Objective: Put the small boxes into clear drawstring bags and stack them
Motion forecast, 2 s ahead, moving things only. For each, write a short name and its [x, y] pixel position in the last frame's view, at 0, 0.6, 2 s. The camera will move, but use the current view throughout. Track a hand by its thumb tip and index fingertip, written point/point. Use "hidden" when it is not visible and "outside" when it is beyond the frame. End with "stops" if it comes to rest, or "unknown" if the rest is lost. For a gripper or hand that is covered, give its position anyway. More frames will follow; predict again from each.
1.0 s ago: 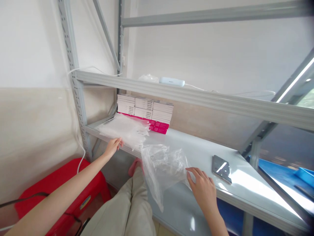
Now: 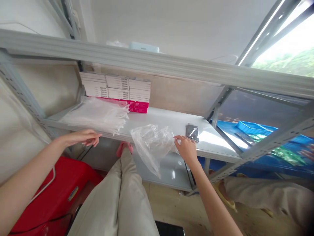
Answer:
clear drawstring bag: [153, 144] [156, 142] [156, 134]
left hand: [102, 137]/[94, 146] [161, 164]/[160, 164] [148, 135]/[149, 124]
right hand: [177, 140]/[174, 139] [178, 132]/[180, 132] [149, 141]/[146, 139]

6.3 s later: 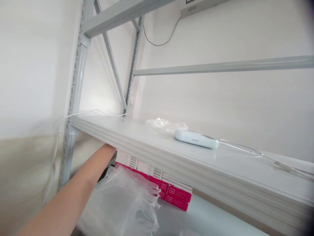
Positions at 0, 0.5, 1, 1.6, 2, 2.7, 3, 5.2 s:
stack of small white and blue boxes: hidden [114, 171] hidden outside outside outside outside outside

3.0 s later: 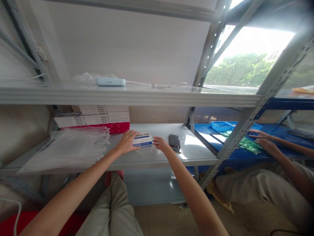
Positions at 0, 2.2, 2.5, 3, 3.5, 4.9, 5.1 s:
clear drawstring bag: [147, 148] [154, 153] [149, 153] [142, 155] [135, 153] [141, 155] [140, 150]
stack of small white and blue boxes: [142, 140] [140, 140] [140, 140] [138, 146] [133, 151] [137, 154] [137, 154]
left hand: [140, 147]/[140, 135] [139, 144]/[138, 142] [131, 139]/[133, 140] [128, 146]/[130, 145] [124, 139]/[125, 137] [126, 145]/[126, 146] [123, 138]/[123, 139]
right hand: [154, 139]/[152, 139] [142, 146]/[142, 129] [144, 148]/[143, 131] [141, 152]/[139, 135] [139, 158]/[134, 141] [160, 152]/[159, 153] [162, 137]/[160, 141]

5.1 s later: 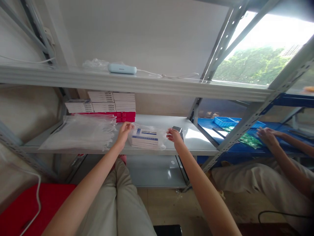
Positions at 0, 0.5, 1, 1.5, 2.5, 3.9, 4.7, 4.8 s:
left hand: [132, 126]/[132, 127] [128, 132]/[125, 124] [130, 130]/[133, 127] [129, 135]/[130, 133] [144, 132]/[144, 132] [146, 129]/[145, 129] [139, 129]/[139, 130] [144, 134]/[140, 125]
right hand: [168, 127]/[165, 131] [161, 140]/[160, 143] [162, 138]/[161, 135] [161, 150]/[162, 148] [145, 126]/[141, 125] [140, 136]/[140, 136] [144, 129]/[143, 136] [144, 128]/[142, 135]

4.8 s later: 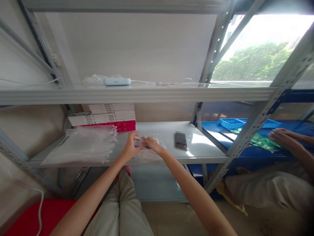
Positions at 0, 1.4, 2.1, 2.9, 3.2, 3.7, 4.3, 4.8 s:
clear drawstring bag: [147, 148] [145, 149] [146, 148] [145, 148] [154, 139] [192, 123] [185, 122] [185, 122]
stack of small white and blue boxes: [146, 149] [146, 149] [146, 149] [146, 149] [155, 139] [192, 124] [185, 123] [185, 123]
left hand: [142, 143]/[138, 133] [142, 142]/[143, 142] [133, 139]/[133, 137] [140, 156]/[138, 138] [150, 143]/[148, 125] [153, 137]/[156, 131] [154, 139]/[157, 137] [150, 151]/[152, 145]
right hand: [142, 137]/[141, 144] [145, 141]/[144, 143] [149, 154]/[155, 146] [152, 163]/[158, 136] [161, 152]/[170, 130] [191, 130]/[203, 124] [192, 134]/[203, 131] [190, 146]/[195, 140]

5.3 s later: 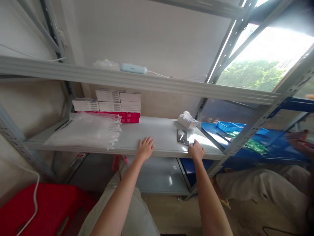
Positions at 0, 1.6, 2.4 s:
clear drawstring bag: hidden [93, 131] [140, 147]
left hand: [154, 146]/[155, 140] [86, 130]/[87, 131] [143, 149]/[146, 154]
right hand: [193, 144]/[195, 140] [194, 146]/[191, 142] [159, 143]/[154, 138]

